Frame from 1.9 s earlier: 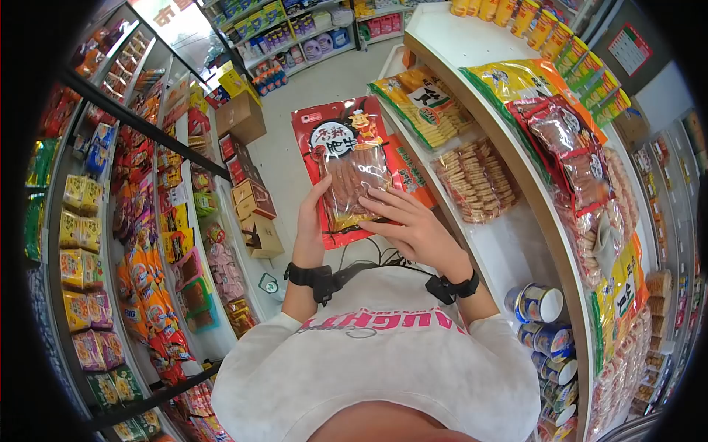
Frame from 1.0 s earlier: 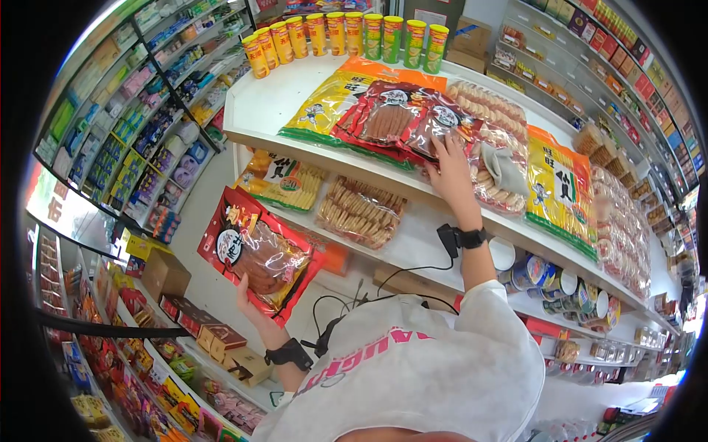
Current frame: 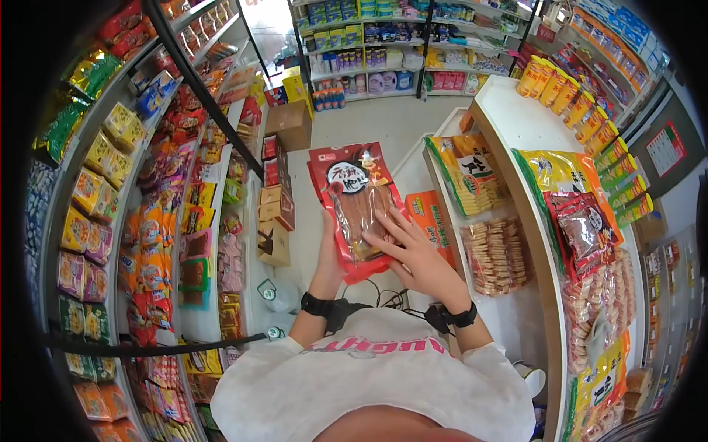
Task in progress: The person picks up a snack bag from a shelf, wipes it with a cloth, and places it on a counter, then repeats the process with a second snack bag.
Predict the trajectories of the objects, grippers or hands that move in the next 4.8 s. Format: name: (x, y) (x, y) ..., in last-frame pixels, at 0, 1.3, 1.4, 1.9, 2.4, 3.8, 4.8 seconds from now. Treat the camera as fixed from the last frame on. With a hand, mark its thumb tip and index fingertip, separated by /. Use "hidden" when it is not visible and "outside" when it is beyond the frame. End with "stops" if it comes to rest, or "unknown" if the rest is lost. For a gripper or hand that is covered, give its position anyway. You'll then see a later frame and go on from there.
stack of red snack bags: (352, 212) (417, 220) (412, 220) (398, 214) (379, 207) (405, 222) (407, 229)
red snack bag: (360, 206) (405, 204) (401, 205) (393, 204) hidden hidden hidden
red snack bag: (582, 227) (583, 228) (580, 226) (465, 169) (383, 198) (401, 211) (407, 218)
red snack bag: hidden hidden hidden (586, 236) (586, 236) (590, 242) (543, 219)
left hand: (332, 208)/(361, 196) (394, 223)/(389, 230) (389, 222)/(390, 224) (377, 220)/(385, 217) (368, 221)/(381, 211) (384, 230)/(392, 222) (386, 233)/(395, 226)
right hand: (388, 259)/(368, 234) (560, 244)/(584, 236) (562, 243)/(584, 235) (456, 244)/(474, 203) (378, 264)/(387, 223) (568, 247)/(592, 241) (504, 251)/(533, 225)

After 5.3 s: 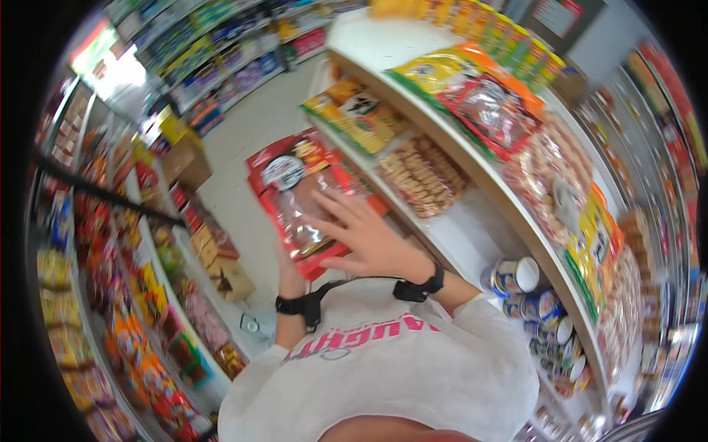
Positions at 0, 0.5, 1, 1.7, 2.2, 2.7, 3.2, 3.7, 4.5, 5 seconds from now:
stack of red snack bags: (305, 202) (318, 209) (317, 207) (298, 204) (306, 203) (303, 200) (307, 200) (298, 203) (309, 199) (307, 198)
red snack bag: (494, 114) (497, 110) (489, 82) (295, 196) (300, 194) (296, 192) (296, 193) hidden hidden hidden
red snack bag: hidden hidden (478, 104) (478, 104) (478, 104) (478, 111) (304, 127) (285, 199) (303, 192) (298, 194)
red snack bag: hidden hidden (511, 128) (511, 128) (511, 128) (511, 128) (511, 128) (511, 128) (506, 120) (472, 88)
left hand: (283, 229)/(298, 215) (282, 234)/(297, 221) (278, 235)/(291, 221) (287, 240)/(293, 230) (288, 249)/(292, 240) (291, 258)/(293, 249) (294, 248)/(297, 239) (298, 240)/(297, 230) (298, 254)/(300, 246) (292, 245)/(292, 238)
right hand: (327, 262)/(308, 216) (470, 128)/(493, 105) (491, 126)/(491, 112) (339, 264)/(315, 242) (455, 109)/(480, 90) (468, 127)/(471, 106) (390, 166)/(360, 124) (326, 265)/(302, 224) (473, 131)/(503, 114) (479, 118)/(482, 100)

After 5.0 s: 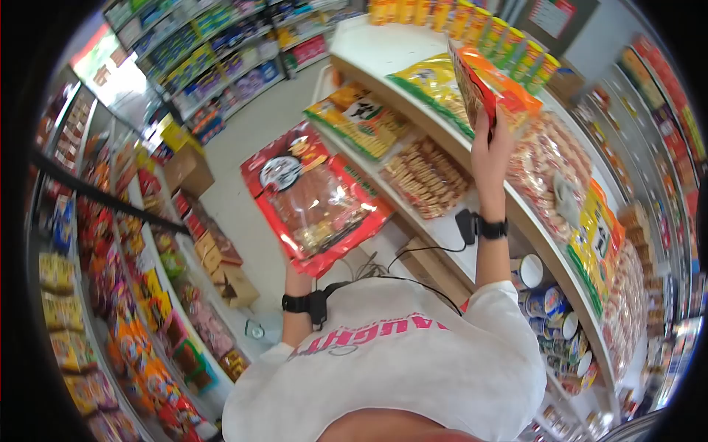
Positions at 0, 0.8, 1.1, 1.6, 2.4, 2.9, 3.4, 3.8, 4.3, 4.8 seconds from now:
stack of red snack bags: (314, 200) (253, 249) (238, 258) (208, 287) (186, 257) (203, 331) (227, 379) (209, 384) (211, 393) (211, 403)
red snack bag: (473, 88) (244, 245) (222, 257) (190, 294) (176, 248) (195, 331) (221, 385) (205, 388) (210, 397) (212, 406)
left hand: (300, 246)/(300, 239) (257, 256)/(268, 244) (229, 277)/(241, 257) (206, 305)/(210, 286) (184, 296)/(187, 277) (206, 352)/(210, 344) (234, 387)/(235, 379) (214, 394)/(213, 387) (209, 393)/(217, 401) (215, 402)/(221, 421)
right hand: (480, 117)/(483, 101) (275, 261)/(260, 218) (251, 272)/(249, 218) (209, 287)/(203, 250) (189, 234)/(189, 233) (198, 317)/(196, 318) (219, 373)/(218, 368) (201, 378)/(203, 376) (202, 391)/(196, 390) (208, 394)/(205, 398)

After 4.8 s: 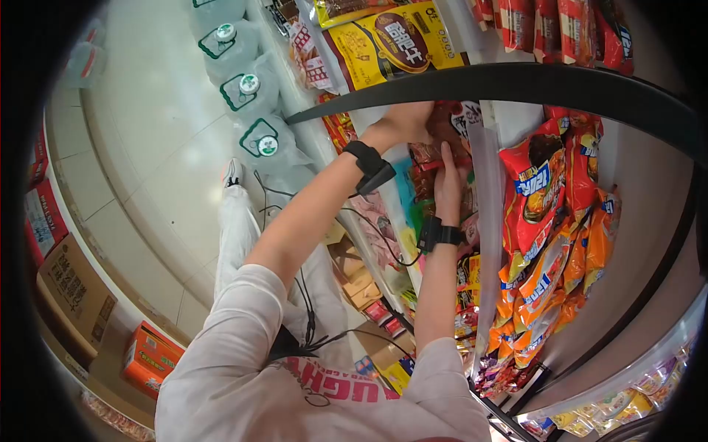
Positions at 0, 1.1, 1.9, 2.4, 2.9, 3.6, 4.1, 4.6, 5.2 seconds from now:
stack of red snack bags: (445, 135) (430, 134) (424, 129) (416, 127) (405, 132) (404, 125) (409, 132) stops
red snack bag: (447, 131) (431, 132) (425, 127) (417, 126) (405, 129) (407, 123) (411, 129) stops
left hand: (435, 138)/(448, 90) (397, 133)/(400, 102) (387, 146)/(389, 106) (373, 123)/(364, 110) (376, 126)/(376, 116) (368, 142)/(358, 131) (354, 208)/(346, 214) (215, 311)/(219, 296) (125, 433)/(132, 378)
right hand: (440, 152)/(454, 142) (410, 145)/(449, 148) (404, 150)/(418, 152) (402, 145)/(402, 153) (414, 151)/(409, 144) (394, 148)/(410, 153) (351, 248)/(351, 238) (299, 306)/(294, 299) (374, 377)/(365, 367)

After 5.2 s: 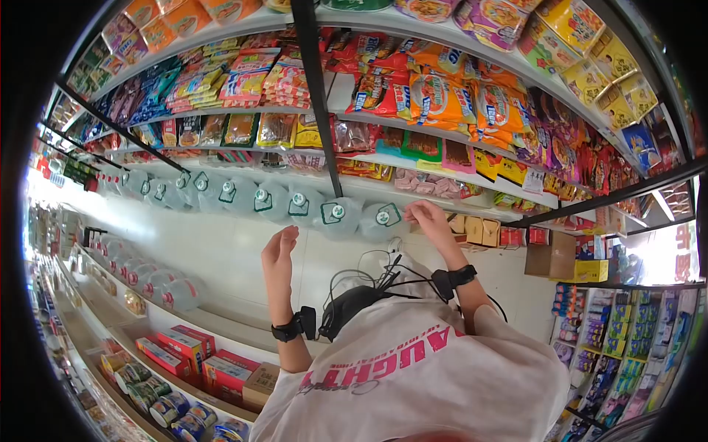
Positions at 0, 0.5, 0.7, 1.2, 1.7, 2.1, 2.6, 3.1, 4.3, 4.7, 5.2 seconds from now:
left hand: (287, 234)/(293, 228) (304, 231)/(311, 224) (298, 242)/(306, 234) (276, 280)/(285, 273) (262, 288)/(274, 280) (267, 285)/(279, 278) (274, 282)/(281, 273) (274, 278)/(283, 270) (280, 282)/(290, 275) (278, 287)/(287, 280) (285, 296)/(294, 292)
right hand: (412, 207)/(407, 209) (435, 200)/(429, 202) (421, 207)/(416, 209) (365, 235)/(362, 237) (347, 236)/(345, 239) (354, 235)/(351, 238) (362, 234)/(360, 236) (363, 230)/(360, 232) (362, 236)/(360, 239) (356, 241)/(354, 243) (357, 255)/(356, 258)

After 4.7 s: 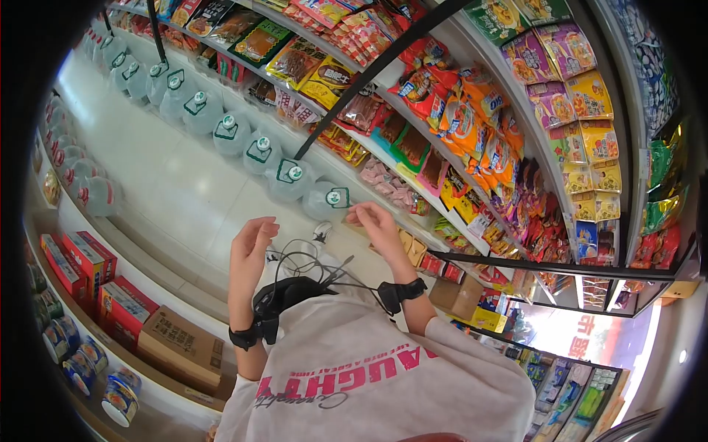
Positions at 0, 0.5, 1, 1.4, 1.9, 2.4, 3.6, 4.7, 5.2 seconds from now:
left hand: (268, 224)/(275, 220) (257, 239)/(265, 237) (252, 253)/(259, 255) (253, 244)/(259, 245) (257, 246)/(262, 248) (261, 255)/(266, 256) (338, 248)/(336, 249) (438, 339)/(431, 334) (393, 305)/(386, 302)
right hand: (359, 209)/(351, 210) (341, 222)/(336, 226) (325, 227)/(322, 229) (328, 217)/(324, 220) (331, 227)/(327, 229) (334, 233)/(330, 236) (406, 277)/(399, 275) (429, 381)/(427, 376) (377, 357)/(374, 353)

